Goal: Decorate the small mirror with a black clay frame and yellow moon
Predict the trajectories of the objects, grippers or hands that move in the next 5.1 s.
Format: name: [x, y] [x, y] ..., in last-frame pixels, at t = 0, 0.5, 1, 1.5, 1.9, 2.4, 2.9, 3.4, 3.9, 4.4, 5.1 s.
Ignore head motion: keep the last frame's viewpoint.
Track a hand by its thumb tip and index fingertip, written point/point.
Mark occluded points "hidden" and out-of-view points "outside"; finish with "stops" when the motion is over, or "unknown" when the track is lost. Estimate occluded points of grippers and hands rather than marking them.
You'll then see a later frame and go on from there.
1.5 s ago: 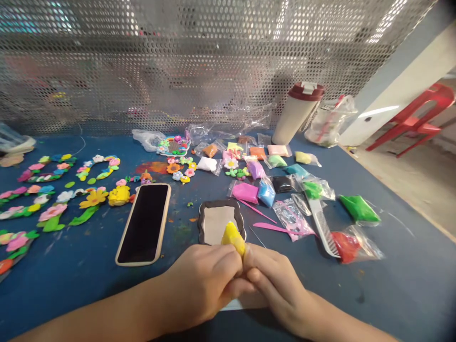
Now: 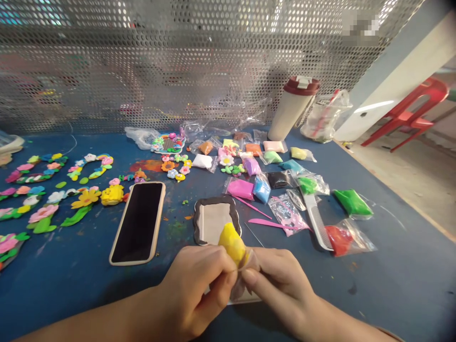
plastic bag of yellow clay: [234, 246] [237, 259] [240, 259] [231, 238] [237, 233] [238, 235] [238, 242] [234, 252] [235, 233] [235, 248] [239, 238]
left hand: [229, 275]/[228, 294] [255, 310]/[229, 322] [236, 281]/[211, 303] [218, 222]/[206, 253] [214, 220]/[210, 211] [222, 237]/[230, 213] [218, 251]/[230, 230] [209, 242]/[224, 245] [217, 239]/[214, 219] [199, 247]/[211, 257] [203, 225]/[212, 226]
right hand: [243, 274]/[253, 302] [246, 296]/[260, 319] [260, 290]/[268, 330] [237, 269]/[239, 220] [245, 252]/[247, 222] [245, 250]/[246, 224] [241, 255]/[240, 230] [234, 269]/[231, 244] [242, 245]/[243, 226] [235, 265]/[236, 241] [248, 246]/[247, 235]

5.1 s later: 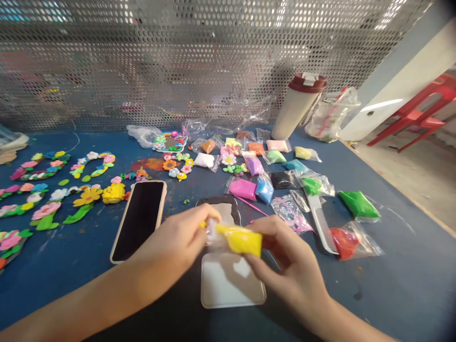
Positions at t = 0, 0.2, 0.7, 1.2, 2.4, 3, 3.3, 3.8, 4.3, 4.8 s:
plastic bag of yellow clay: [241, 240] [256, 216] [249, 223] [256, 215] [235, 241] [244, 227] [274, 194] [253, 216] [242, 244] [242, 264]
small piece of yellow clay: [204, 224] [186, 210] [198, 216] [195, 207] [194, 230] [183, 201] [182, 219] [197, 228] [200, 240] [202, 243]
left hand: [203, 226]/[213, 227] [195, 201]/[206, 213] [207, 211]/[216, 218] [206, 208]/[215, 215] [227, 244]/[222, 236] [197, 192]/[199, 216] [203, 197]/[182, 227] [226, 225]/[230, 220] [228, 240]/[217, 262] [234, 249]/[227, 256]
right hand: [250, 249]/[249, 237] [264, 227]/[265, 214] [256, 233]/[257, 219] [263, 222]/[262, 212] [242, 253]/[240, 238] [249, 241]/[250, 227] [276, 204]/[281, 194] [253, 231]/[255, 211] [237, 251]/[233, 240] [240, 237]/[243, 247]

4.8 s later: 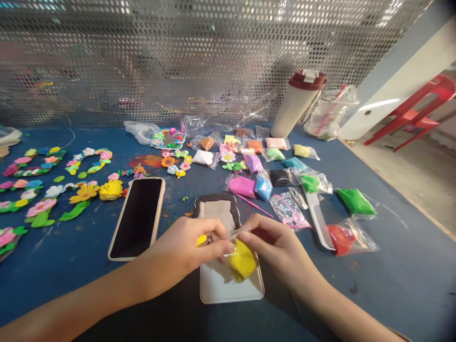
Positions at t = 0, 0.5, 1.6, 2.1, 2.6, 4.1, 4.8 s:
plastic bag of yellow clay: [242, 259] [242, 251] [233, 259] [291, 216] [290, 198] stops
small piece of yellow clay: [202, 239] [196, 238] [193, 239] [199, 220] [225, 261] [232, 246] [230, 264]
left hand: [234, 245]/[226, 252] [225, 238]/[225, 248] [225, 237]/[225, 249] [211, 228]/[217, 217] [234, 256]/[239, 267] [233, 253]/[225, 283] [247, 311]/[248, 267]
right hand: [239, 233]/[242, 243] [250, 235]/[253, 246] [244, 240]/[233, 244] [287, 188]/[283, 199] [270, 207]/[260, 189] [242, 229]/[241, 238] [222, 320]/[211, 235]

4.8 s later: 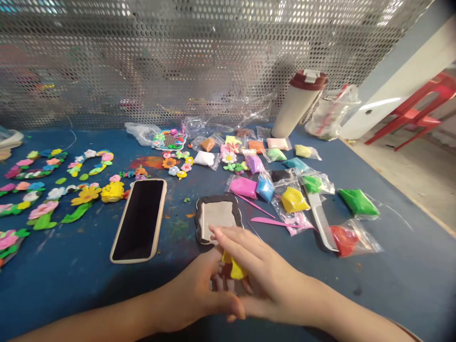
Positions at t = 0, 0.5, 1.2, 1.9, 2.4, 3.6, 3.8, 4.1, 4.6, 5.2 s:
small piece of yellow clay: [234, 266] [235, 268] [229, 260] [232, 268] [232, 260] [239, 273] [236, 247] [240, 238] [232, 258] [243, 248]
left hand: [252, 314]/[251, 269] [242, 268]/[228, 299] [258, 301]/[246, 276] [239, 263]/[227, 295] [253, 304]/[249, 246] [233, 259]/[230, 297] [226, 241]/[232, 274] [229, 249]/[237, 277] [242, 263]/[229, 292] [249, 276]/[240, 298]
right hand: [226, 324]/[214, 237] [234, 269]/[231, 263] [240, 282]/[238, 282] [242, 253]/[254, 275] [239, 276]/[243, 287] [241, 271]/[247, 285] [250, 236]/[236, 241] [263, 222]/[256, 216] [235, 262]/[237, 265] [267, 212]/[258, 223]

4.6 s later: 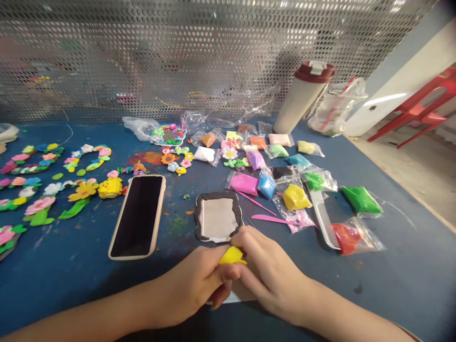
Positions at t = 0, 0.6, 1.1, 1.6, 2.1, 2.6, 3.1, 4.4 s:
small piece of yellow clay: [232, 256] [244, 246] [235, 256] [241, 269] [252, 243] [239, 257] [246, 264] [238, 259]
left hand: [243, 263]/[229, 291] [250, 277]/[240, 297] [259, 303]/[247, 277] [258, 277]/[248, 303] [249, 269]/[239, 299] [266, 304]/[253, 275] [252, 273]/[249, 297] [247, 281]/[228, 280]
right hand: [236, 261]/[237, 264] [269, 210]/[259, 221] [239, 266]/[241, 268] [242, 280]/[210, 257] [266, 210]/[254, 213] [235, 276]/[251, 262] [241, 266]/[265, 278] [237, 267]/[243, 245]

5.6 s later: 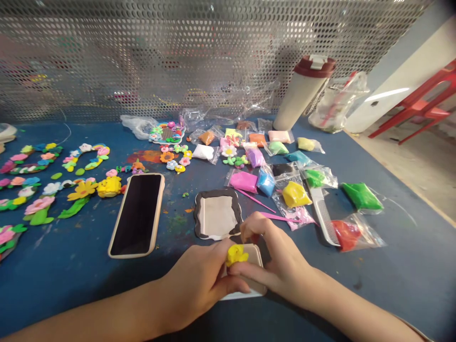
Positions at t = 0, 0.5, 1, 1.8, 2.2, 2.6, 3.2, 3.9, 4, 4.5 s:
small piece of yellow clay: [237, 255] [247, 246] [238, 253] [246, 257] [237, 256] [251, 283] [240, 237] [239, 259] [238, 254] [260, 245]
left hand: [251, 281]/[236, 272] [246, 261]/[243, 288] [257, 276]/[249, 268] [254, 281]/[244, 314] [259, 293]/[254, 285] [255, 299]/[243, 341] [231, 242]/[208, 265] [235, 268]/[227, 274] [235, 257]/[231, 281] [233, 245]/[246, 281]
right hand: [232, 264]/[245, 247] [252, 220]/[266, 242] [246, 275]/[243, 276] [247, 225]/[259, 244] [242, 272]/[250, 273] [238, 313]/[253, 292] [251, 244]/[259, 247] [239, 268]/[239, 247] [239, 266]/[221, 240] [261, 239]/[245, 234]

